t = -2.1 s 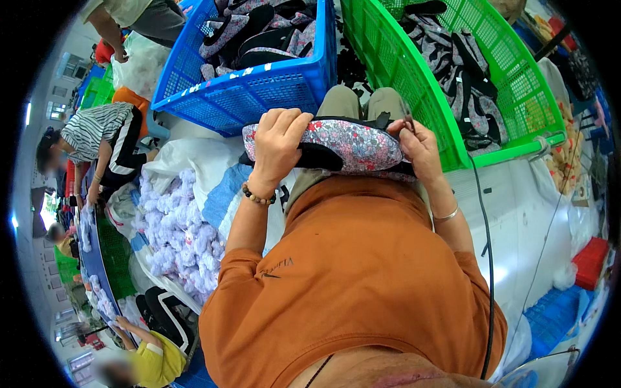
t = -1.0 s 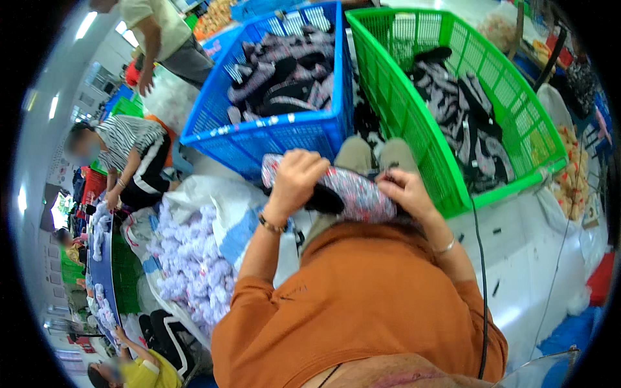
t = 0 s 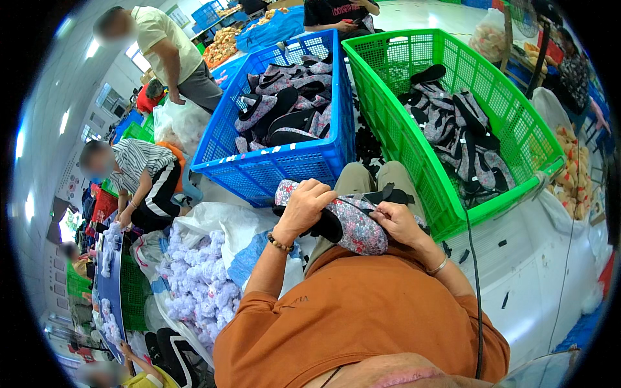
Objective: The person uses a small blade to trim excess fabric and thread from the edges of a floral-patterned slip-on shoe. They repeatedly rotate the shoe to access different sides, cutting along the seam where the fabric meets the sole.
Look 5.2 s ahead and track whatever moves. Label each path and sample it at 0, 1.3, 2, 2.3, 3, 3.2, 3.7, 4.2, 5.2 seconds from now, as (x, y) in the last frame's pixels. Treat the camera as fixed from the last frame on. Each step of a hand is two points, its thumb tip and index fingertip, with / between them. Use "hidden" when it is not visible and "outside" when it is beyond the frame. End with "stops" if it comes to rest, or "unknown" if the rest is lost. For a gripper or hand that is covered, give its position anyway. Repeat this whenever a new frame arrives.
floral slip-on shoe with black sole: (336, 217) (337, 219) (338, 219) (341, 220) (338, 210) (339, 208) (340, 204) (336, 204) (334, 204)
small metal thread snips: (365, 210) (366, 209) (366, 208) (379, 200) (381, 173) (387, 173) (386, 175) (382, 174) (371, 178)
left hand: (323, 200)/(334, 195) (322, 203)/(334, 196) (322, 202)/(335, 196) (320, 207)/(335, 199) (337, 205)/(347, 206) (312, 189)/(337, 190) (346, 214)/(340, 185) (337, 205)/(338, 186) (326, 200)/(338, 186)
right hand: (372, 214)/(379, 216) (371, 214)/(377, 217) (371, 213)/(377, 216) (372, 206)/(379, 213) (373, 179)/(372, 187) (378, 178)/(377, 186) (376, 180)/(374, 188) (373, 181)/(372, 189) (365, 188)/(376, 184)

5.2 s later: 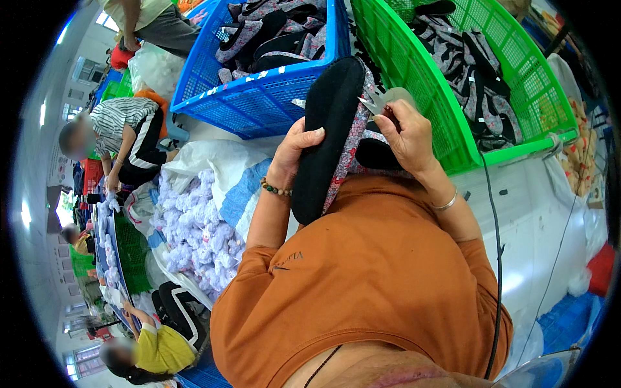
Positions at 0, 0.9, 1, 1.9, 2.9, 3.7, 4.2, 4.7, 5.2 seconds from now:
floral slip-on shoe with black sole: (332, 136) (323, 137) (324, 137) (335, 123) (325, 124) (332, 126) (333, 122) (336, 127) (338, 126)
small metal thread snips: (379, 107) (371, 110) (370, 108) (393, 105) (379, 109) (364, 117) (381, 109) (433, 74) (393, 81)
left hand: (323, 131)/(336, 114) (317, 138)/(327, 114) (317, 137)/(327, 114) (332, 148)/(320, 108) (314, 140)/(322, 107) (335, 141)/(329, 107) (335, 143)/(327, 107) (333, 152)/(324, 115) (329, 149)/(325, 114)
right hand: (372, 118)/(385, 114) (362, 124)/(381, 116) (364, 120)/(383, 115) (385, 111)/(403, 116) (380, 115)/(396, 120) (359, 128)/(381, 123) (372, 121)/(391, 115) (413, 69)/(414, 74) (382, 88)/(390, 89)

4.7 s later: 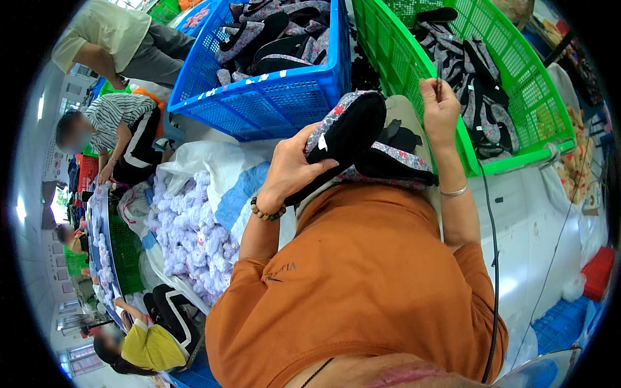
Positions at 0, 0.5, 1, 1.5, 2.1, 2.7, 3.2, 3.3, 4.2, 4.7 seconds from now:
floral slip-on shoe with black sole: (340, 136) (341, 136) (334, 137) (335, 136) (326, 133) (321, 126) (320, 128) (320, 128) (320, 130) (324, 136)
small metal thread snips: (439, 85) (399, 92) (400, 103) (427, 102) (414, 126) (383, 123) (384, 123) (381, 125) (396, 119) (428, 108)
left hand: (336, 162)/(327, 124) (332, 158)/(329, 123) (320, 154)/(325, 124) (323, 151)/(327, 122) (322, 147)/(323, 117) (305, 137)/(317, 111) (304, 139)/(317, 112) (303, 138)/(316, 113) (310, 143)/(319, 116) (324, 154)/(320, 124)
right hand: (419, 80)/(420, 85) (388, 98)/(395, 99) (380, 110)/(384, 104) (409, 108)/(410, 107) (408, 140)/(397, 149) (375, 134)/(394, 129) (379, 132)/(399, 134) (376, 135)/(396, 136) (378, 123)/(391, 121) (416, 104)/(423, 89)

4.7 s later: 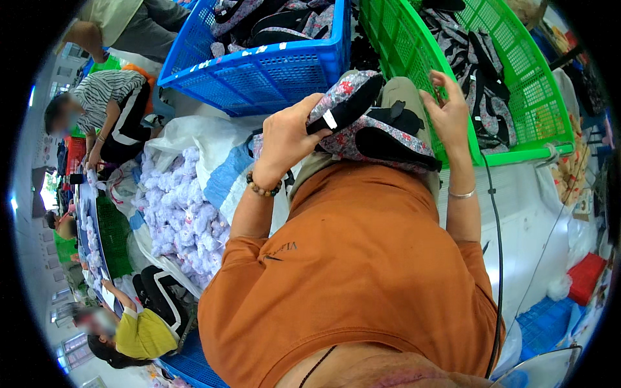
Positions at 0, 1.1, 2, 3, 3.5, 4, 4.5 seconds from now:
floral slip-on shoe with black sole: (328, 112) (343, 95) (298, 89) (320, 172) (315, 179) (318, 179) (316, 172)
small metal thread snips: (439, 93) hidden (356, 120) (357, 153) stops
left hand: (327, 131)/(324, 98) (315, 117)/(317, 82) (287, 74)/(291, 64) (319, 169)/(327, 156) (314, 175)/(323, 161) (322, 175)/(329, 162) (328, 174)/(337, 162)
right hand: (426, 88)/(435, 73) (344, 106)/(360, 85) (350, 130)/(357, 116) (358, 168)/(367, 143) (358, 169)/(368, 145) (354, 165)/(365, 144) (357, 164)/(370, 144)

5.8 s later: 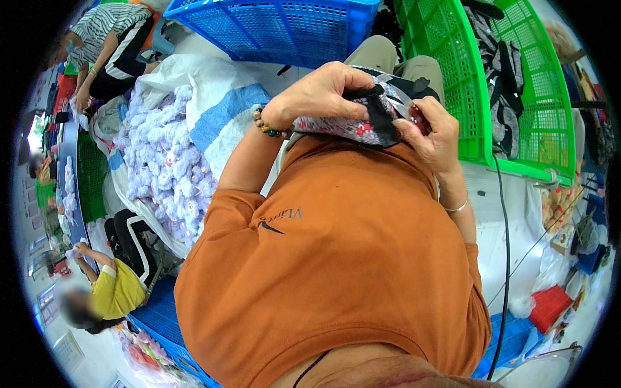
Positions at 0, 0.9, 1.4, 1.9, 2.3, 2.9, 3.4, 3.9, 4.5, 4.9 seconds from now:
floral slip-on shoe with black sole: (349, 124) (363, 125) (359, 125) (353, 124) (353, 125) (353, 125) (354, 124) (347, 126) (346, 94) (365, 70)
small metal thread snips: (408, 111) (422, 91) (409, 112) (417, 106) (402, 114) (404, 121) (413, 112) (400, 121) (415, 74) (413, 59)
left hand: (367, 118)/(370, 104) (373, 122)/(379, 108) (371, 94)/(374, 101) (347, 74)/(354, 82) (348, 74)/(356, 87) (351, 75)/(358, 89) (351, 76)/(358, 89) (360, 103)/(373, 86) (356, 70)/(376, 62) (364, 40)/(380, 26)
right hand: (395, 121)/(409, 109) (415, 98)/(431, 91) (399, 123)/(418, 116) (407, 116)/(423, 113) (395, 130)/(412, 117) (397, 129)/(417, 120) (399, 128)/(416, 115) (398, 131)/(398, 120) (405, 80)/(408, 65) (391, 62)/(418, 44)

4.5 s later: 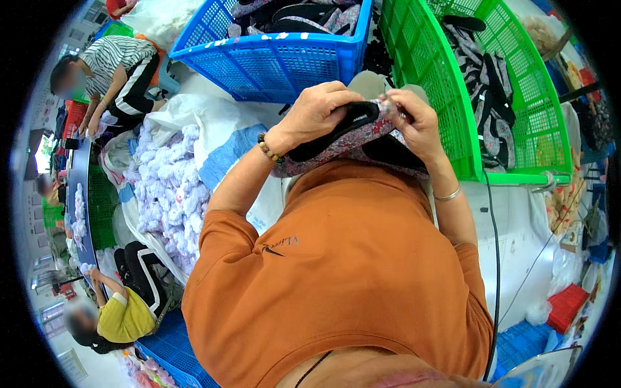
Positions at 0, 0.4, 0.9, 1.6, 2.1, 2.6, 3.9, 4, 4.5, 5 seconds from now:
floral slip-on shoe with black sole: (338, 134) (352, 110) (350, 117) (362, 113) (351, 119) (350, 128) (343, 132) (338, 134) (331, 145) (338, 148)
small metal thread snips: (398, 108) (394, 94) (397, 101) (405, 99) (406, 92) (404, 82) (417, 76) (409, 83) (394, 90) (392, 128)
left hand: (345, 111)/(361, 101) (349, 82)/(362, 67) unknown
right hand: (389, 115)/(390, 101) (375, 100)/(397, 78) (387, 101)/(396, 78) (385, 99)/(400, 76) (393, 93)/(394, 83) (389, 93)/(389, 97) (403, 86)/(404, 89) (398, 85)/(398, 90) (383, 99)/(380, 107) (387, 137)/(409, 139)

